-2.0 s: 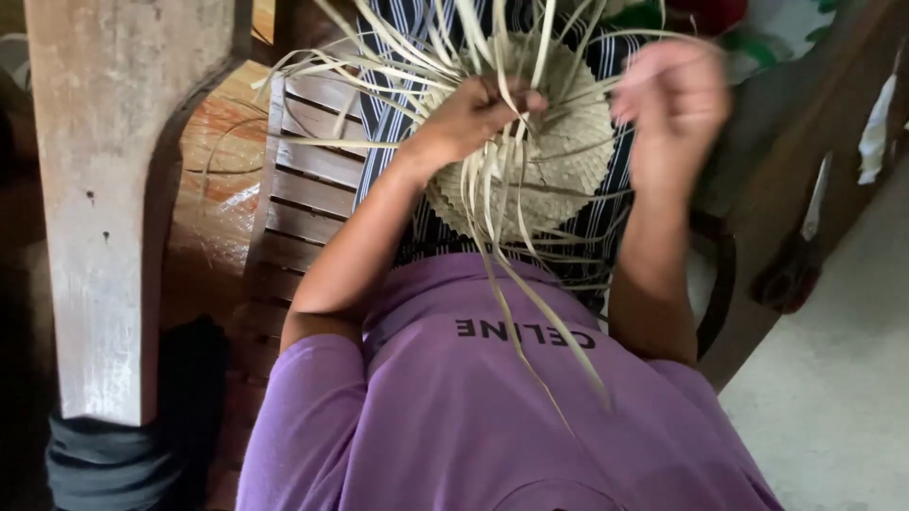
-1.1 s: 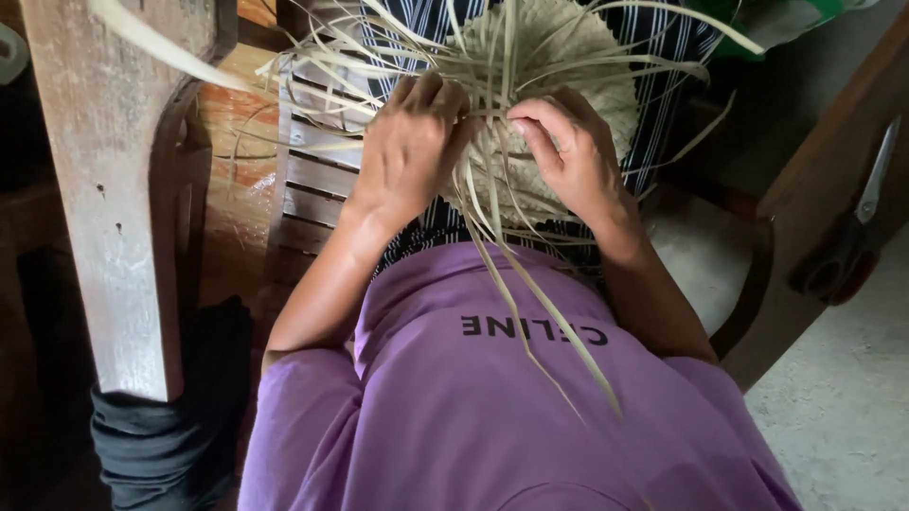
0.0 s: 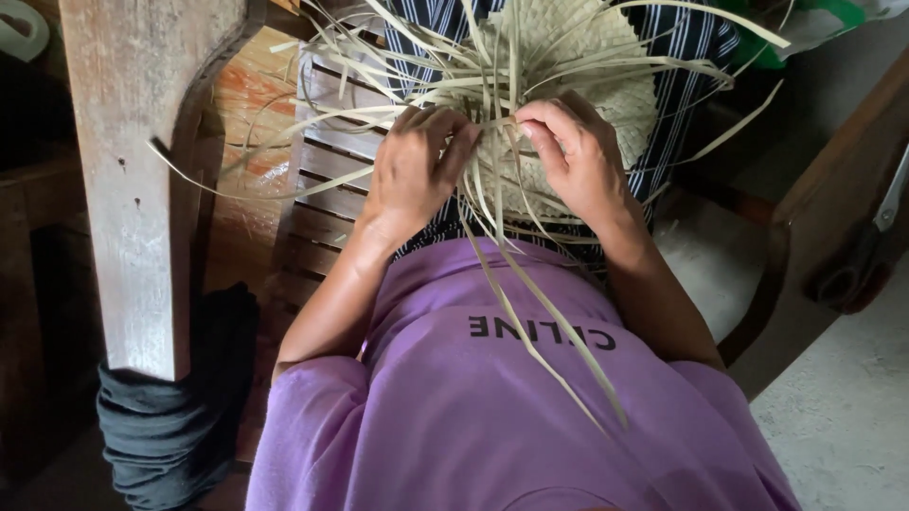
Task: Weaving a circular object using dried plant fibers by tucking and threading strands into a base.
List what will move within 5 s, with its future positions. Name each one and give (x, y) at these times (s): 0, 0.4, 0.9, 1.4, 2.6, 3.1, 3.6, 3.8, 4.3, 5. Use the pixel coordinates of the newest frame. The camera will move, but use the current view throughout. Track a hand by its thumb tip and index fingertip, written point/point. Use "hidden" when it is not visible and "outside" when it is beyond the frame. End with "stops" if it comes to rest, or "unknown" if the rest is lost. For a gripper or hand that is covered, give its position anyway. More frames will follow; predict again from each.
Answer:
left hand: (476, 131)/(468, 141) (469, 135)/(473, 146) (484, 140)/(483, 131) (494, 147)/(495, 158) (509, 161)/(505, 151) (516, 156)/(512, 146) (511, 151)/(510, 145) (511, 152)/(516, 141) (499, 145)/(507, 150) (505, 147)/(507, 153)
right hand: (527, 123)/(521, 118) (522, 129)/(513, 119) (524, 130)/(525, 132) (619, 217)/(616, 202) (512, 148)/(519, 144) (531, 130)/(521, 116) (537, 89)/(537, 96) (510, 132)/(516, 130) (509, 161)/(519, 158) (528, 155)/(531, 138)

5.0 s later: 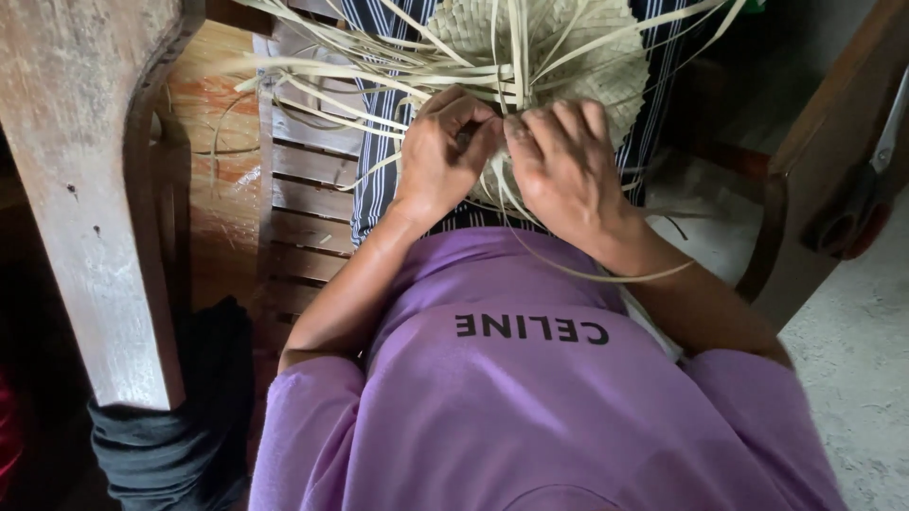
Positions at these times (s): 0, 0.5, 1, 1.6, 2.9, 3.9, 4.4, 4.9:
round woven fiber piece with loose strands: (533, 97) (526, 94) (517, 91) (524, 91) (523, 96) (524, 108) (516, 104) (512, 98)
left hand: (489, 126)/(491, 132) (501, 130)/(500, 136) (499, 125)/(483, 121) (503, 128)/(493, 135) (503, 140)/(507, 138) (500, 132)/(486, 154) (513, 155)/(495, 159) (505, 134)/(508, 128)
right hand: (513, 132)/(515, 114) (498, 78)/(515, 84) (513, 14)/outside (498, 117)/(506, 123) (502, 111)/(513, 118) (520, 137)/(521, 123) (537, 39)/(561, 21) (529, 72)/(520, 80)

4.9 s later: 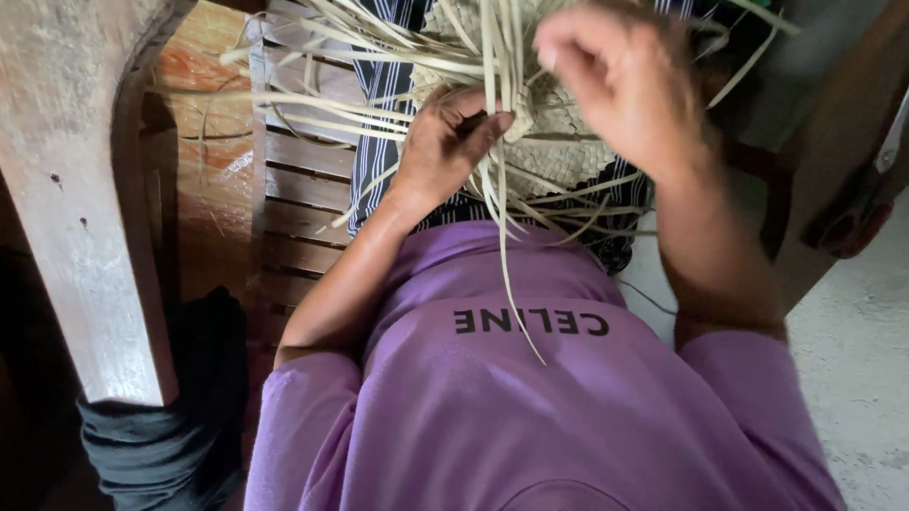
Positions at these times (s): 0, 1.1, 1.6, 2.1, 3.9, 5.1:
round woven fiber piece with loose strands: (523, 88) (520, 98) (523, 101) (522, 99) (548, 91) (546, 68)
scissors with red and black handles: (881, 170) (881, 170) (881, 170) (881, 170) hidden (35, 216)
left hand: (514, 125)/(517, 118) (531, 152)/(504, 159) (512, 122)/(482, 152) (519, 147)/(489, 161) (558, 111)/(531, 115) (528, 85)/(503, 81)
right hand: (543, 60)/(533, 69) (550, 60)/(555, 66) (584, 112)/(575, 103) (602, 92)/(582, 98) unknown

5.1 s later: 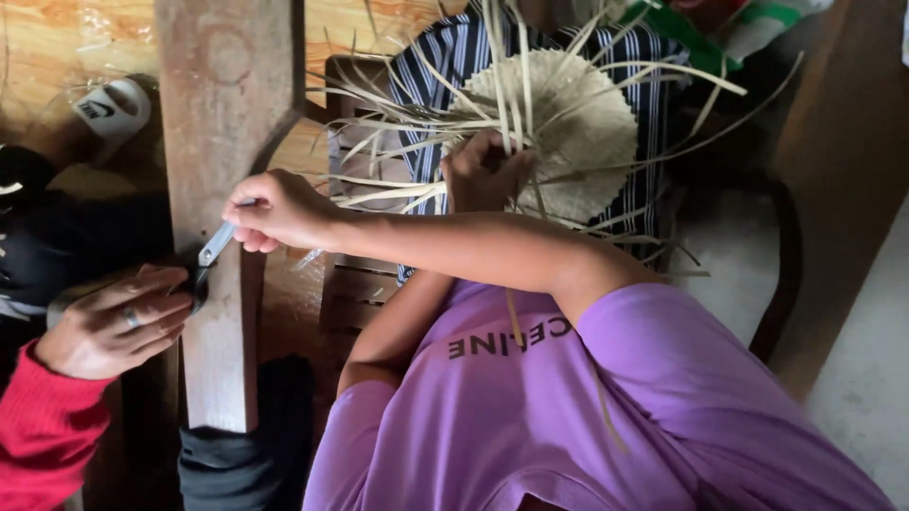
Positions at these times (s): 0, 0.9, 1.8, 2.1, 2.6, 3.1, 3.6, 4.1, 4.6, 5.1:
round woven fiber piece with loose strands: (543, 138) (531, 134) (577, 121) (560, 121) (555, 125) (550, 127) (545, 131) stops
left hand: (531, 151)/(513, 151) (525, 148)/(520, 125) (521, 146)/(503, 129) (502, 157)/(474, 150) (520, 144)/(507, 140) (521, 164)/(517, 172) (515, 173)/(508, 182) (512, 156)/(502, 155) (515, 179)/(506, 176) (507, 191)/(505, 189)
right hand: (227, 215)/(226, 211) (540, 132)/(534, 117) (457, 155)/(454, 109) (509, 214)/(487, 179) (519, 227)/(502, 193) (631, 191)/(614, 177) (538, 162)/(530, 157) (539, 169)/(539, 158) (528, 174)/(515, 174) (527, 185)/(521, 188)

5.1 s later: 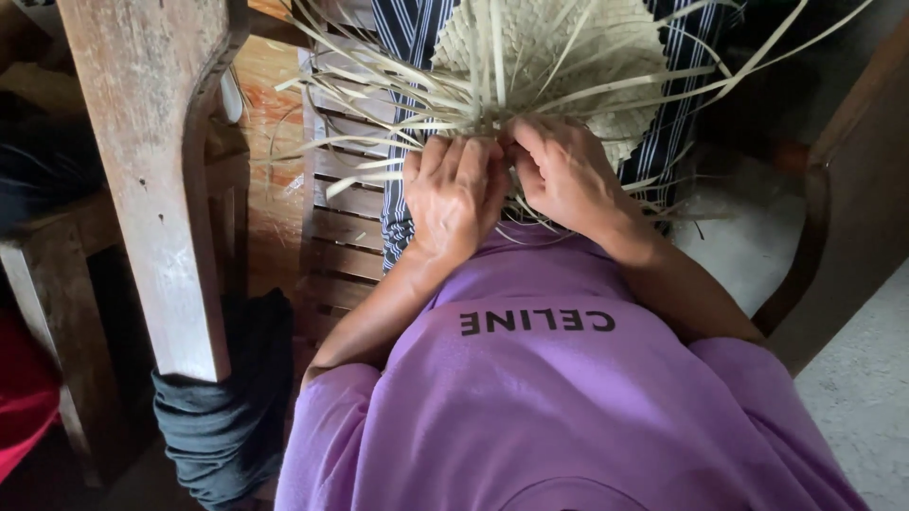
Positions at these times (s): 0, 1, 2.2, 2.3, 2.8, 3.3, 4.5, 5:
round woven fiber piece with loose strands: (545, 91) (547, 92) (541, 92) (540, 96) (537, 101) (540, 96) (534, 77) (541, 73)
left hand: (494, 158)/(491, 156) (499, 155)/(477, 154) (496, 157)/(475, 140) (484, 149)/(471, 142) (478, 167)/(480, 180) (533, 146)/(545, 131) (511, 128)/(510, 123) (497, 123)/(506, 123)
right hand: (519, 150)/(512, 154) (511, 153)/(505, 153) (502, 143)/(502, 148) (503, 143)/(506, 150) (564, 118)/(563, 118) (553, 136)/(565, 78) (510, 99)/(517, 103) (510, 132)/(508, 136)

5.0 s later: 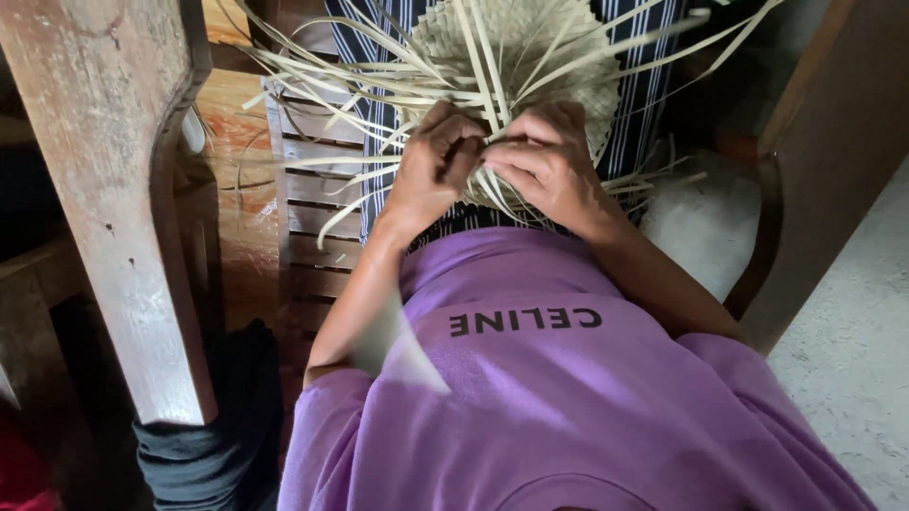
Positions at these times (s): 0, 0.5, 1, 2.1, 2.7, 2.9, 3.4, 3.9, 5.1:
round woven fiber piece with loose strands: (511, 97) (513, 101) (509, 101) (510, 98) (511, 101) (513, 101) (511, 104) (511, 105) (500, 114)
left hand: (474, 145)/(483, 145) (477, 149)/(484, 155) (484, 144)/(486, 149) (482, 137)/(483, 144) (498, 144)/(494, 142) (504, 147)/(484, 158) (481, 140)/(493, 149) (487, 143)/(473, 160) (501, 171)/(487, 188)
right hand: (487, 153)/(485, 157) (509, 161)/(510, 149) (502, 162)/(490, 155) (488, 93)/(498, 99) (479, 123)/(495, 122) (481, 122)/(500, 125) (485, 144)/(495, 146) (500, 161)/(498, 137) (508, 55)/(503, 73)

